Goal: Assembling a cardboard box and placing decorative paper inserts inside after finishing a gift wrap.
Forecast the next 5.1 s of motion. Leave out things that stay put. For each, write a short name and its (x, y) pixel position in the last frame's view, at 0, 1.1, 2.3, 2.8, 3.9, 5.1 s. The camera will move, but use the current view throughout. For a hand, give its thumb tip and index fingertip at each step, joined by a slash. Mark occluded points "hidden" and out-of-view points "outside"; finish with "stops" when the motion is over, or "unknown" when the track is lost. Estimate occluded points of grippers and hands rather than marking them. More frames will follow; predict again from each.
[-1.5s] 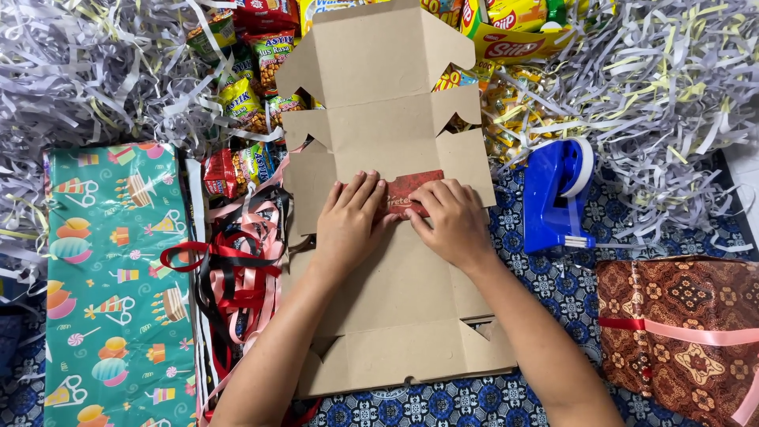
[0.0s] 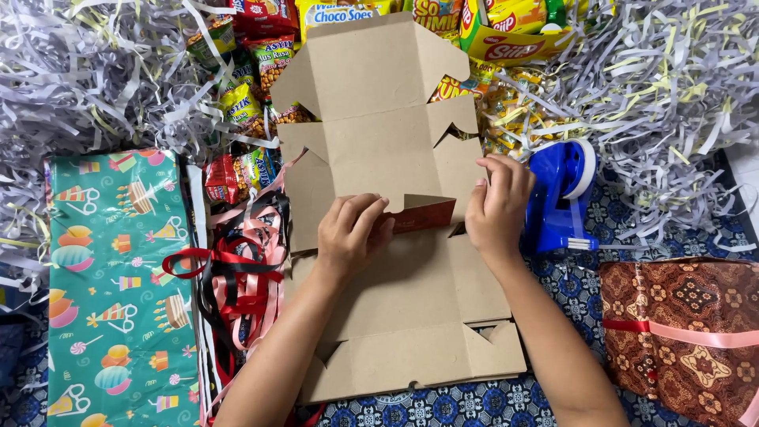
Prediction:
left hand: (390, 217)/(386, 199) (407, 252)/(418, 240) (411, 243)/(420, 206) stops
right hand: (485, 179)/(480, 165) (440, 198)/(420, 189) (449, 200)/(437, 197) (456, 200)/(441, 208) (451, 199)/(441, 197) (437, 199)/(430, 177)

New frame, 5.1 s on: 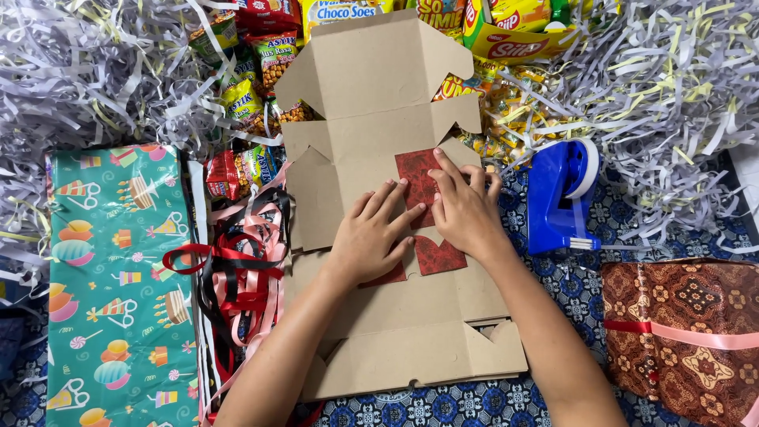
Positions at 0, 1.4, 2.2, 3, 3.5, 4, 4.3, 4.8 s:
left hand: (412, 241)/(423, 206) (414, 240)/(422, 204) (416, 240)/(422, 204) (414, 241)/(421, 206) (413, 241)/(422, 206) (412, 241)/(421, 206) (410, 239)/(415, 197) (322, 206)/(296, 181)
right hand: (440, 199)/(433, 176) (463, 195)/(450, 203) (460, 206)/(455, 218) (447, 204)/(444, 212) (447, 196)/(436, 186) (442, 192)/(432, 175) (441, 193)/(430, 162) (441, 192)/(432, 162)

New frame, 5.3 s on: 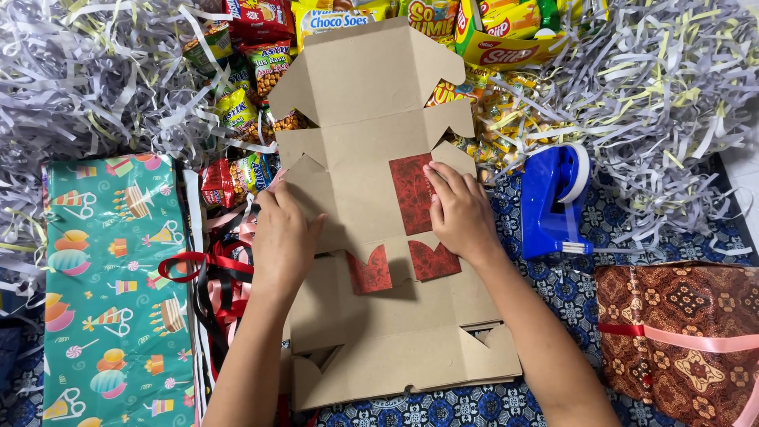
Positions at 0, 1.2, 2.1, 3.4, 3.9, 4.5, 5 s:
left hand: (319, 220)/(280, 186) (357, 218)/(341, 188) (354, 222)/(335, 186) (358, 231)/(342, 218) (359, 253)/(344, 203) (345, 213)/(343, 205) (345, 203)/(337, 186)

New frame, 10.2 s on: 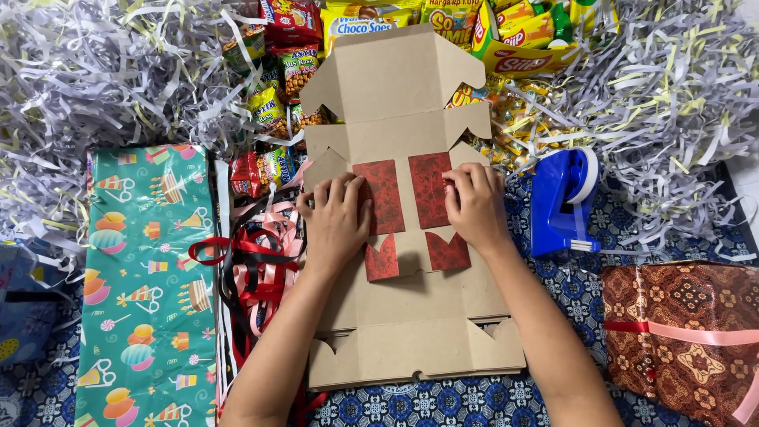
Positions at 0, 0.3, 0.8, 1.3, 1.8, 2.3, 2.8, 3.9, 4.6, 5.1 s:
left hand: (366, 205)/(358, 183) (368, 205)/(357, 196) (377, 209)/(367, 187) (376, 228)/(362, 176) (368, 194)/(360, 177) (381, 205)/(365, 184) (372, 192)/(367, 178) (369, 233)/(364, 199) (370, 237)/(361, 190) (368, 236)/(368, 190)
right hand: (450, 188)/(446, 177) (448, 188)/(447, 183) (443, 194)/(442, 190) (440, 192)/(435, 181) (441, 186)/(440, 172) (437, 187)/(436, 162) (439, 187)/(443, 178) (447, 213)/(447, 187) (454, 219)/(446, 183) (425, 205)/(445, 179)

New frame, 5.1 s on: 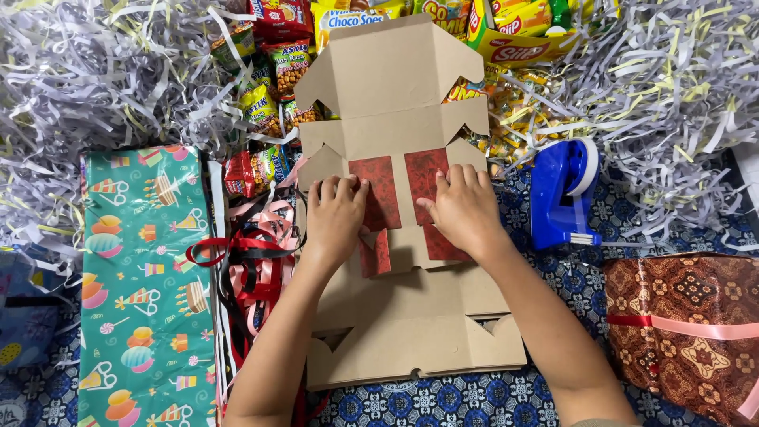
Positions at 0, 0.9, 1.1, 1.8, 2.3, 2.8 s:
brown cardboard box blank with red patterned outside: (393, 136) (389, 133) (389, 133) (409, 143) (408, 173) (382, 180)
left hand: (365, 234)/(363, 187) (343, 195)/(337, 150) (331, 194)/(330, 151) (316, 183)/(341, 137) (302, 172)/(328, 141) (292, 156)/(320, 144)
right hand: (421, 202)/(441, 175) (469, 185)/(467, 160) (476, 186)/(473, 166) (491, 141)/(508, 128) (485, 197)/(457, 191) (470, 213)/(455, 212)

